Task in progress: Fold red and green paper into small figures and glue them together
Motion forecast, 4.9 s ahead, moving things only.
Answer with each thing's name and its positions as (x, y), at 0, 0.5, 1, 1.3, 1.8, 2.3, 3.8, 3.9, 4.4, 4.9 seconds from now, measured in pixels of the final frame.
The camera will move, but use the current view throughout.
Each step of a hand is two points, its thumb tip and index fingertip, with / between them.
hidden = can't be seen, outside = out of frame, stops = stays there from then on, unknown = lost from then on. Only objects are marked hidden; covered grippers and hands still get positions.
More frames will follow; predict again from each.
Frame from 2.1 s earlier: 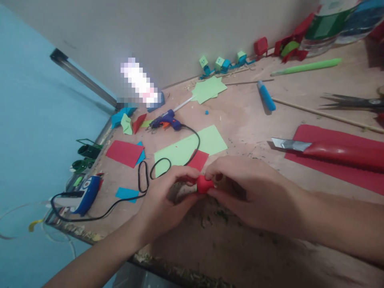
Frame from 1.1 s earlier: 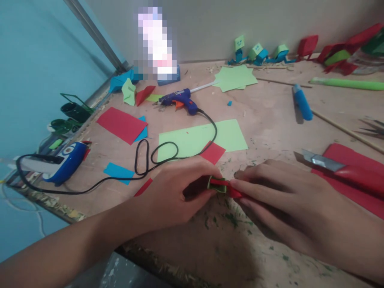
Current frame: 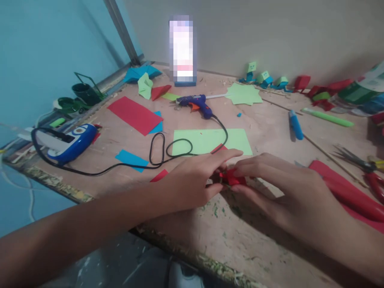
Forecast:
red and green paper figure: (227, 177) (229, 177) (237, 178) (234, 180) (233, 180) (231, 181) (227, 180) (227, 182) (226, 186) (237, 197)
left hand: (220, 184)/(241, 154) (224, 186)/(240, 158) (225, 184)/(232, 177) (228, 188)/(228, 183) (225, 188)/(226, 180) (224, 192)/(230, 169) (227, 190)/(214, 189) (224, 192)/(208, 186) (216, 200)/(235, 167) (227, 205)/(236, 182)
right hand: (235, 184)/(229, 180) (238, 186)/(230, 170) (244, 184)/(237, 174) (242, 186)/(232, 178) (242, 185)/(232, 178) (236, 187)/(233, 180) (236, 183)/(233, 175) (236, 185)/(233, 174) (236, 195)/(235, 175) (249, 201)/(249, 176)

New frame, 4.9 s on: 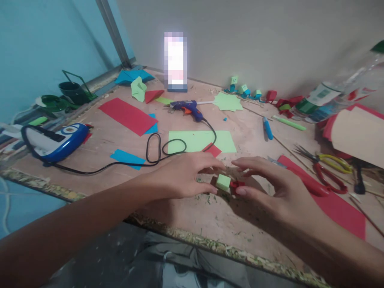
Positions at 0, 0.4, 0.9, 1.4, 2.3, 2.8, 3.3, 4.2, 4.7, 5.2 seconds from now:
red and green paper figure: (226, 184) (229, 184) (226, 174) (214, 146) (221, 153) (224, 173) (226, 176) (220, 194) (222, 196) (218, 195)
left hand: (218, 191)/(225, 173) (222, 189)/(233, 183) (223, 187)/(224, 184) (223, 156)/(218, 148) (224, 172)/(223, 156) (216, 185)/(223, 176) (221, 179)/(226, 173) (216, 206)/(217, 202) (211, 205)/(218, 203) (208, 203)/(212, 203)
right hand: (235, 185)/(235, 166) (241, 189)/(235, 185) (231, 172)/(236, 172) (212, 141)/(219, 141) (229, 141)/(234, 138) (231, 172)/(232, 169) (232, 170)/(234, 168) (227, 190)/(228, 188) (226, 196)/(225, 195) (222, 197)/(220, 197)

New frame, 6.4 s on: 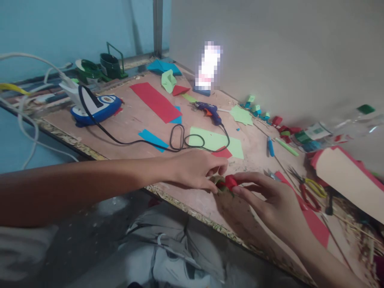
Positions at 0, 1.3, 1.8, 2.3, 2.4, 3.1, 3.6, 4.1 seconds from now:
left hand: (216, 193)/(219, 177) (213, 190)/(214, 181) (218, 193)/(222, 173) (211, 192)/(225, 174) (211, 192)/(223, 175) (208, 182)/(206, 179) (208, 181)/(202, 181) (209, 181)/(205, 180)
right hand: (234, 185)/(229, 181) (231, 192)/(225, 175) (250, 195)/(254, 174) (271, 215)/(265, 200) (268, 215)/(260, 200) (230, 201)/(222, 182) (229, 203)/(222, 180) (238, 202)/(239, 176)

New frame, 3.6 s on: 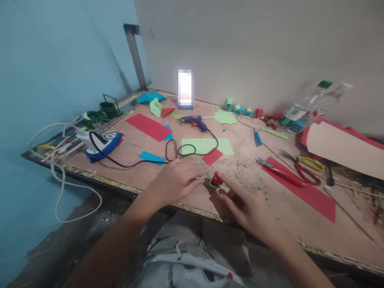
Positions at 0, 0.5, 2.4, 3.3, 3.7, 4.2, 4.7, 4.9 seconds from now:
red and green paper figure: (215, 182) (219, 181) hidden (203, 129) (213, 139) hidden hidden hidden
small red paper rectangle: (212, 157) (212, 157) (212, 157) (215, 164) (225, 165) (252, 151) (243, 155) (242, 157)
right hand: (224, 194)/(215, 177) (230, 191)/(227, 169) (245, 183)/(236, 182) (209, 171)/(210, 158) (221, 167)/(218, 165) (248, 151)/(244, 154) (246, 153)/(239, 160) (241, 156)/(236, 162)

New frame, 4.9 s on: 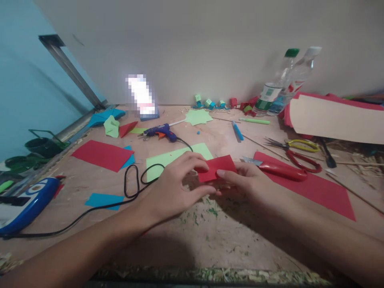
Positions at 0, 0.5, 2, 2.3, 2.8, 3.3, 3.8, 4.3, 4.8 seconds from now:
small red paper rectangle: (216, 169) (214, 165) (219, 176) (217, 177) (215, 177) (215, 174) (217, 173) (226, 175) (218, 176)
left hand: (215, 184)/(209, 175) (208, 175)/(206, 176) (216, 187)/(211, 204) (214, 185)/(209, 205) (215, 182)/(213, 199) (213, 179)/(205, 198) (215, 173)/(206, 194) (226, 179)/(220, 201) (220, 182)/(212, 198)
right hand: (212, 171)/(210, 178) (209, 181)/(204, 171) (208, 178)/(221, 196) (212, 177)/(218, 193) (211, 177)/(213, 190) (215, 171)/(216, 186) (232, 154)/(231, 170) (223, 168)/(226, 192) (220, 173)/(216, 177)

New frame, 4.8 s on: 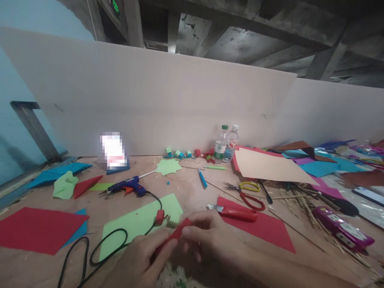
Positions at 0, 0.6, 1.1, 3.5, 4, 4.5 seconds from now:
small red paper rectangle: (177, 232) (174, 224) (176, 232) (182, 234) (179, 232) (177, 229)
left hand: (181, 238)/(175, 260) (170, 225)/(172, 224) (166, 224)/(169, 230) (172, 242)/(174, 247) (172, 238)/(173, 242) (170, 237)/(172, 239)
right hand: (179, 228)/(178, 232) (181, 224)/(179, 222) (182, 234)/(175, 224) (225, 169)/(231, 178) (178, 235)/(174, 240) (175, 242)/(169, 232)

